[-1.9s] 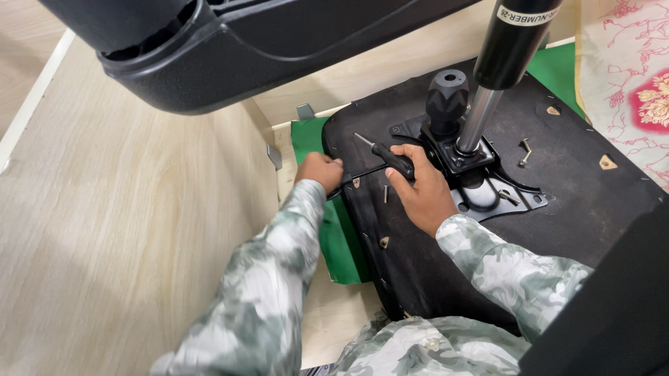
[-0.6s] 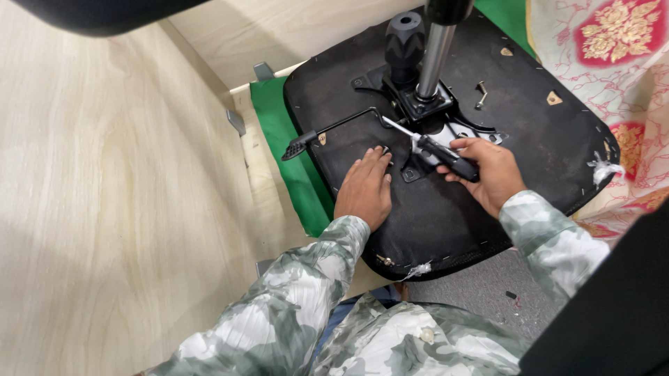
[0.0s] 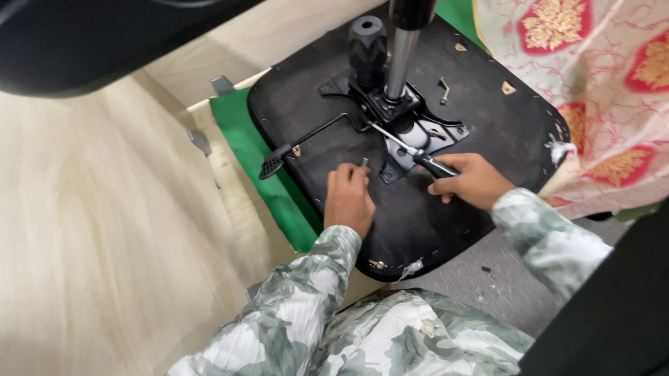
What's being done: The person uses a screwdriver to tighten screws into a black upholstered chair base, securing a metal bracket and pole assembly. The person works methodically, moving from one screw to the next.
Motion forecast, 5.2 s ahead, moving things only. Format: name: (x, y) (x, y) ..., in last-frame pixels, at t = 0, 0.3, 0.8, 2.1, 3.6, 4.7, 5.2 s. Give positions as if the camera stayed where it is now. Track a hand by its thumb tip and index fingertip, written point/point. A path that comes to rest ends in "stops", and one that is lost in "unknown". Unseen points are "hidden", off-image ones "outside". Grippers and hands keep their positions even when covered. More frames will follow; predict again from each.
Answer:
black-handled screwdriver: (423, 160) (430, 160) (435, 166) (429, 233) (444, 215) (389, 237) (394, 219)
silver screw: (376, 264) (376, 264) (376, 264) (399, 259) (392, 255) (384, 252) (384, 261)
silver screw: hidden (347, 153) (365, 174) (386, 202) (386, 202) hidden hidden
left hand: (364, 183)/(368, 173) (365, 169)/(360, 158) (374, 192)/(370, 174) (396, 258)/(407, 248) (397, 255)/(397, 243) (384, 247)/(387, 242) (385, 249)/(389, 241)
right hand: (431, 190)/(424, 176) (438, 187)/(442, 166) (444, 191)/(443, 165) (416, 243)/(426, 221) (428, 227)/(444, 205) (371, 208)/(383, 216) (386, 169)/(382, 199)

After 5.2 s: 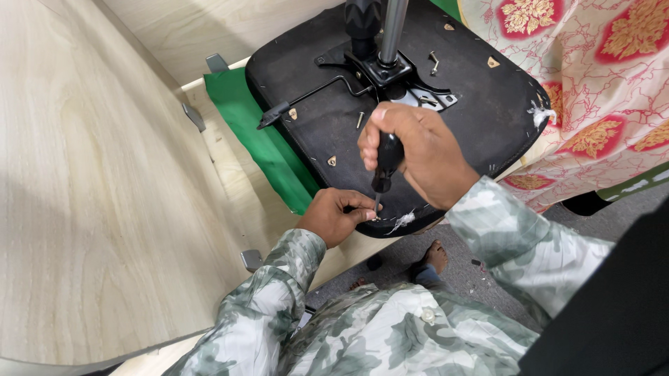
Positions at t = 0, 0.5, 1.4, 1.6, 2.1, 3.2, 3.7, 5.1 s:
black-handled screwdriver: (388, 162) (370, 180) (381, 166) (387, 163) (376, 166) (366, 166) (376, 159) (379, 164)
right hand: (380, 111)/(376, 143) (360, 137)/(354, 173) (371, 129)/(370, 156) (385, 115)/(374, 149) (367, 135)/(366, 143) (358, 128)/(343, 147) (375, 127)/(371, 135) (374, 131)/(367, 137)

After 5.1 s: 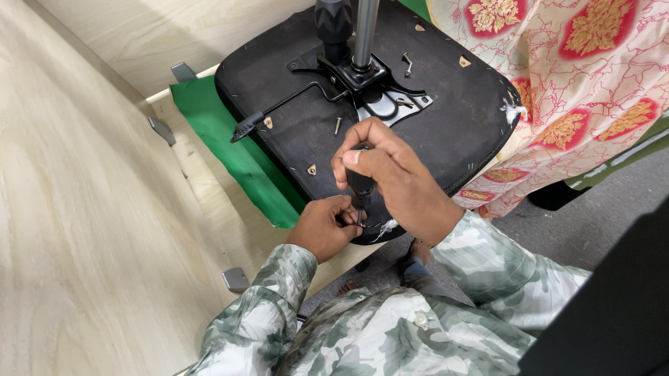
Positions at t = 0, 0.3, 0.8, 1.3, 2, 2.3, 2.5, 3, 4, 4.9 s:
right hand: (353, 149)/(346, 155) (355, 153)/(344, 158) (348, 164)/(335, 166) (350, 143)/(341, 157) (357, 140)/(339, 160) (352, 140)/(335, 166) (349, 136)/(333, 162) (364, 149)/(356, 150) (357, 141)/(335, 166) (349, 161)/(341, 160)

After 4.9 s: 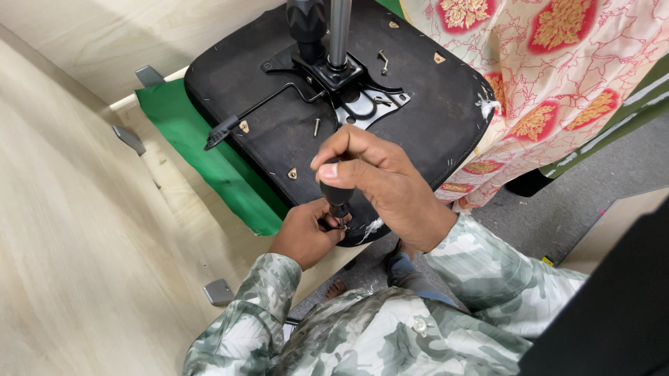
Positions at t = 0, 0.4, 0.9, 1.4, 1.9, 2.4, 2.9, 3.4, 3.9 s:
black-handled screwdriver: (337, 194) (342, 189) (347, 184) (346, 182) (344, 191) (341, 201) (339, 198) (341, 189) (340, 195)
right hand: (329, 169)/(322, 168) (342, 159)/(323, 171) (349, 143)/(326, 175) (357, 123)/(329, 165) (346, 163)/(328, 174) (340, 172)/(324, 179) (333, 158)/(321, 180) (340, 159)/(332, 163) (338, 164)/(324, 167)

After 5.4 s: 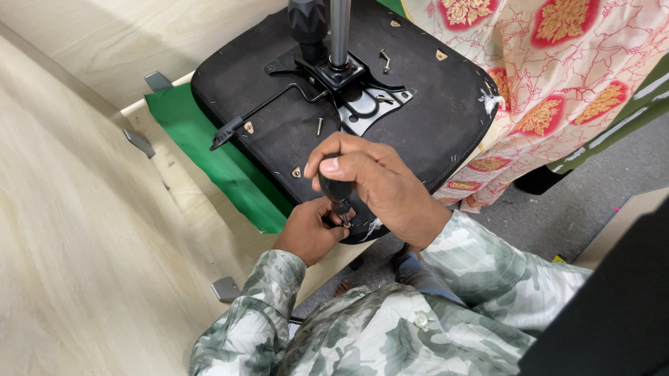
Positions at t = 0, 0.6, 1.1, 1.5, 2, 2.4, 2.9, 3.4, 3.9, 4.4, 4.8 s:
black-handled screwdriver: (337, 190) (338, 190) (348, 174) (347, 179) (339, 178) (340, 183) (340, 179) (333, 187) (308, 212) (312, 189) (315, 193)
silver screw: (347, 225) (348, 226) (348, 225) (347, 225) (348, 223) (347, 224) (342, 227) (339, 229) (329, 228) stops
left hand: (345, 234)/(347, 218) (347, 233)/(349, 218) (348, 234)/(345, 222) (348, 232)/(345, 221) (350, 232)/(350, 219) (349, 232)/(348, 219) (346, 235)/(348, 214) (342, 237)/(340, 221) (334, 239)/(336, 224) (331, 235)/(313, 230) (330, 234)/(313, 232)
right hand: (334, 165)/(316, 174) (337, 163)/(316, 179) (352, 130)/(327, 161) (349, 157)/(329, 170) (339, 154)/(316, 164) (343, 153)/(320, 165) (335, 144)/(318, 162) (320, 158)/(315, 162) (296, 186)/(282, 201) (303, 148)/(293, 176) (309, 166)/(303, 163)

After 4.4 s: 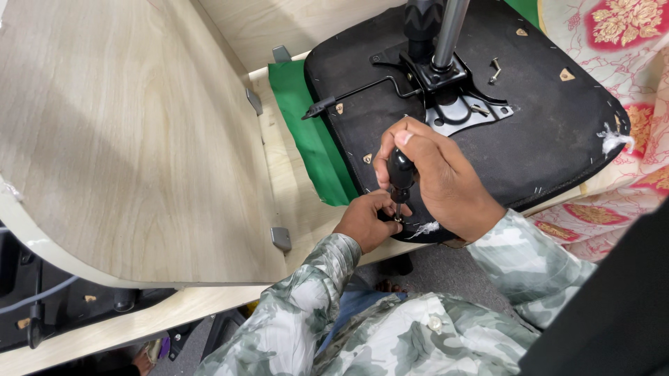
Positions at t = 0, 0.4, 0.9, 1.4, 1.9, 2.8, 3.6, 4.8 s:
left hand: (399, 229)/(384, 219) (399, 228)/(384, 221) (393, 230)/(382, 221) (391, 230)/(382, 220) (391, 232)/(386, 221) (389, 228)/(399, 212) (391, 227)/(389, 219) (389, 227)/(378, 219)
right hand: (403, 136)/(387, 159) (405, 153)/(399, 149) (413, 160)/(385, 170) (412, 153)/(388, 165) (404, 144)/(385, 170) (396, 145)/(378, 154) (405, 133)/(385, 154) (418, 147)/(383, 156)

